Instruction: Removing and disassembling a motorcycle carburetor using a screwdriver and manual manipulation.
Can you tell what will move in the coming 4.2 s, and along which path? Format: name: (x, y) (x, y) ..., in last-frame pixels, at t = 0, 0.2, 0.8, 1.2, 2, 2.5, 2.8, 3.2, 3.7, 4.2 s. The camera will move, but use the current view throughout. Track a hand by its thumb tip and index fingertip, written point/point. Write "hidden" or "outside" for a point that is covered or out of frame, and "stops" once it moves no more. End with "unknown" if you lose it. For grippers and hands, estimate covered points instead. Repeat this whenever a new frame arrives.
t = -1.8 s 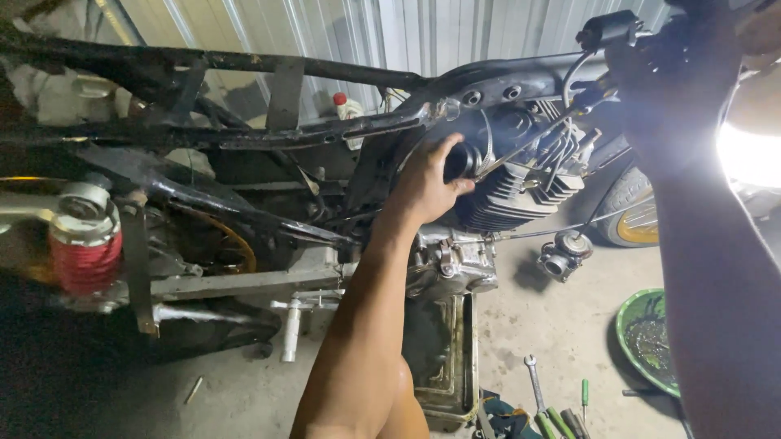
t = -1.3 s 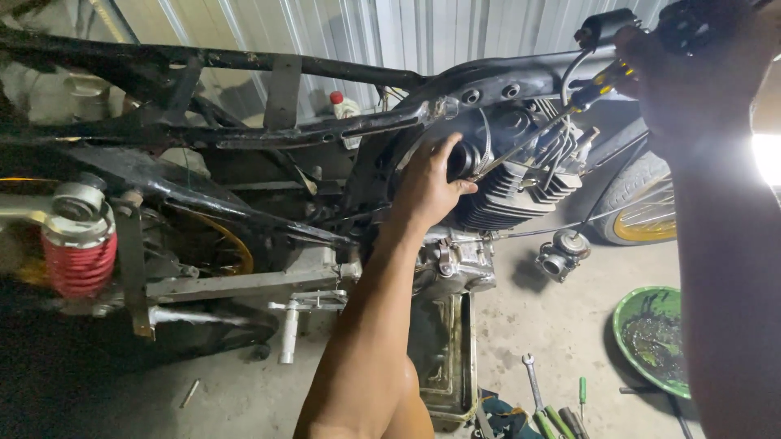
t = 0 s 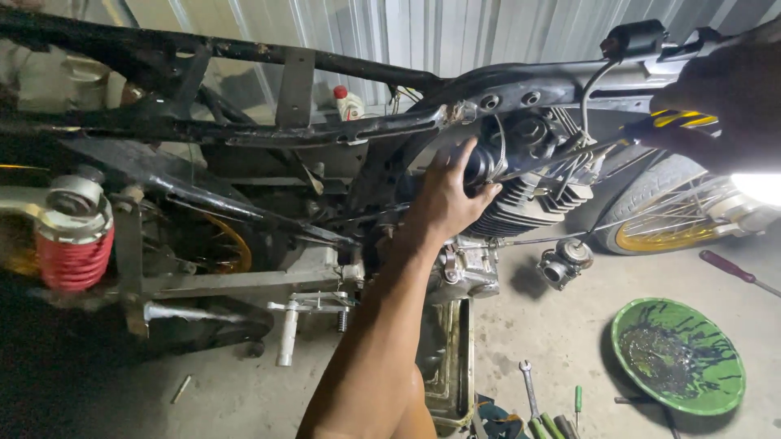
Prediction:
yellow and black screwdriver: (607, 143) (597, 150) (604, 149) (608, 151) (592, 150) stops
right hand: (658, 137)/(670, 113) (646, 143)/(652, 126) (651, 148)/(663, 126) (662, 147)/(673, 122) (654, 145)/(645, 116) (639, 166)/(637, 127) (635, 153)/(620, 127) (649, 151)/(646, 130) (666, 130)/(625, 132) (634, 168)/(628, 125)

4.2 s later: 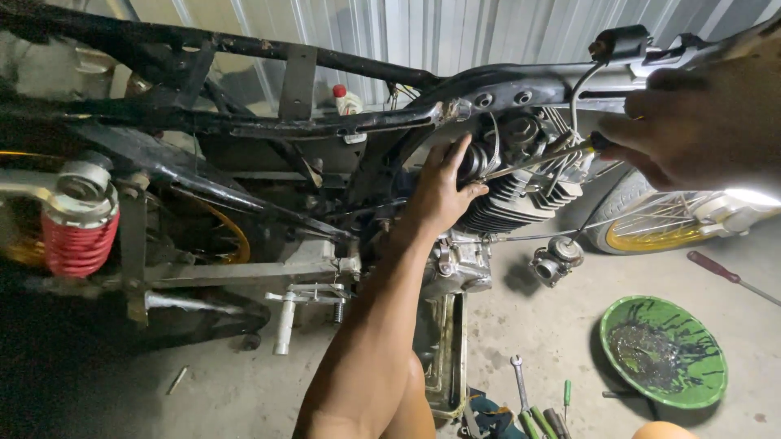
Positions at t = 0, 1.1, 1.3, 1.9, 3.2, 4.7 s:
left hand: (485, 191)/(470, 139) (489, 186)/(468, 138) (490, 186)/(467, 136) (489, 188)/(467, 136) (489, 181)/(466, 134) (465, 190)/(467, 143)
right hand: (618, 162)/(612, 122) (611, 148)/(619, 137) (621, 146)/(614, 120) (607, 157)/(608, 134) (606, 130)/(610, 113) (602, 151)/(613, 128)

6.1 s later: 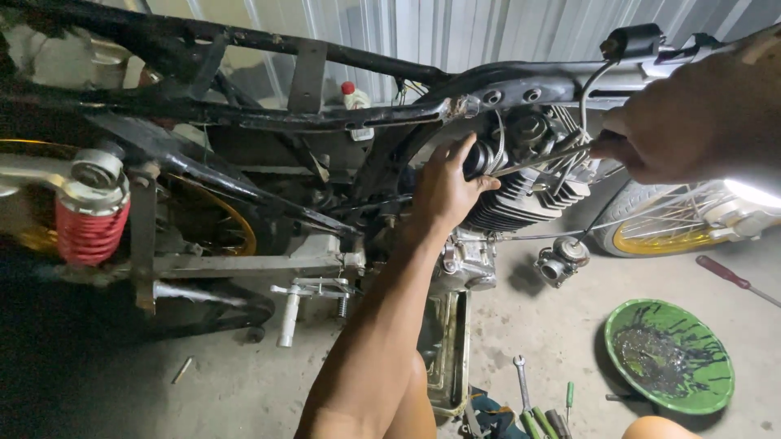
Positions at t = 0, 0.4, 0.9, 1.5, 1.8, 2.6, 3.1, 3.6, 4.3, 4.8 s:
yellow and black screwdriver: (583, 148) (596, 151) hidden (689, 312) (682, 312) (610, 327) (604, 333) (603, 329) (573, 403) outside
left hand: (498, 184)/(472, 137) (497, 184)/(471, 137) (492, 163)/(500, 135) (494, 176)/(477, 146) (491, 178)/(480, 136) (502, 173)/(483, 145) (499, 161)/(476, 141) (513, 169)/(499, 139) (486, 174)/(458, 137) (483, 174)/(465, 150)
right hand: (609, 156)/(635, 134) (608, 154)/(632, 127) (611, 179)/(585, 169) (618, 274)/(584, 253) (622, 271)/(599, 257) (577, 307)/(556, 290) (568, 316)/(560, 307) (563, 324)/(560, 315) (566, 409)/(577, 407) (547, 254)/(575, 248)

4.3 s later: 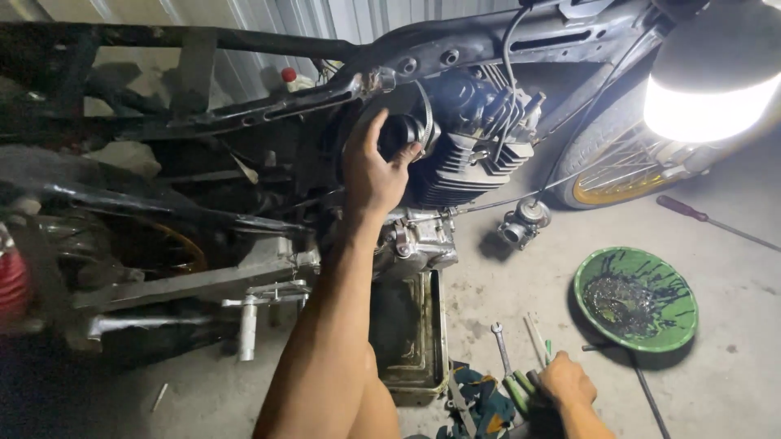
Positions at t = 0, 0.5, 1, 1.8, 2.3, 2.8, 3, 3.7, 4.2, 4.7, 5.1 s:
yellow and black screwdriver: (545, 359) (611, 415) stops
metal carburetor with throttle cable: (524, 222) (518, 217) (489, 264) (411, 330) (416, 334) (418, 330) (416, 329) (417, 331) (384, 238) (355, 192) (364, 162)
left hand: (421, 143)/(385, 107) (419, 143)/(395, 120) (452, 175)/(431, 162) (449, 320)/(424, 263) (451, 315)/(422, 274) (454, 307)/(421, 271) (447, 305)/(416, 272) (451, 302)/(420, 271) (417, 226)/(363, 210) (386, 208)/(340, 161) (389, 172)/(350, 130)
right hand: (547, 362)/(558, 358) (509, 215)/(537, 204) (487, 264)/(494, 241) (466, 225)/(453, 226) (462, 235)/(452, 239) (462, 233)/(458, 241) (461, 236)/(453, 237) (458, 236)/(454, 243) (418, 175)/(415, 173) (396, 132)/(384, 130) (408, 103)/(409, 108)

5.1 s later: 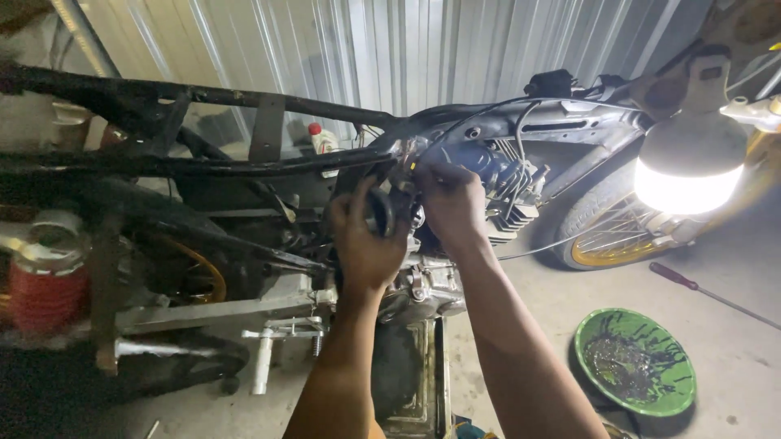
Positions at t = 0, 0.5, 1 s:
right hand: (425, 165)/(426, 169) (721, 20)/(748, 40) (676, 50)/(687, 78)

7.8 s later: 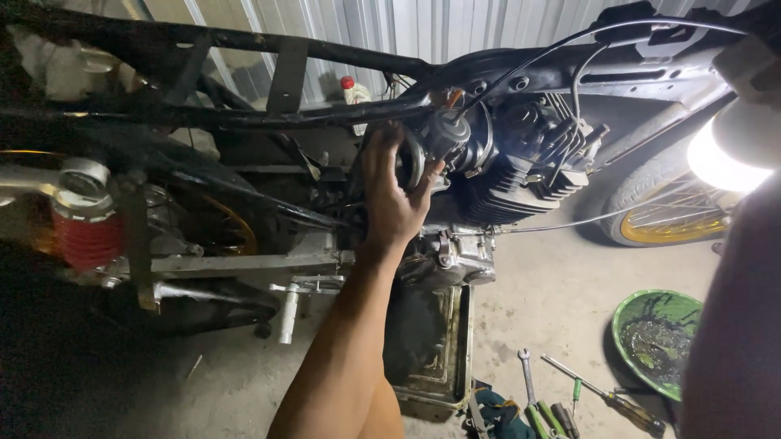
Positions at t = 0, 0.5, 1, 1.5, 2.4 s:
metal carburetor with throttle cable: (432, 146) (451, 149) (453, 144) (449, 138) (463, 244)
left hand: (444, 164)/(402, 130) (447, 200)/(421, 127) (445, 193)/(424, 125) (440, 172)/(423, 123) (431, 188)/(444, 208)
right hand: (742, 172)/(744, 181) (675, 138)/(653, 145) (631, 140)/(640, 143) (631, 133)/(640, 136) (469, 309)/(473, 270)

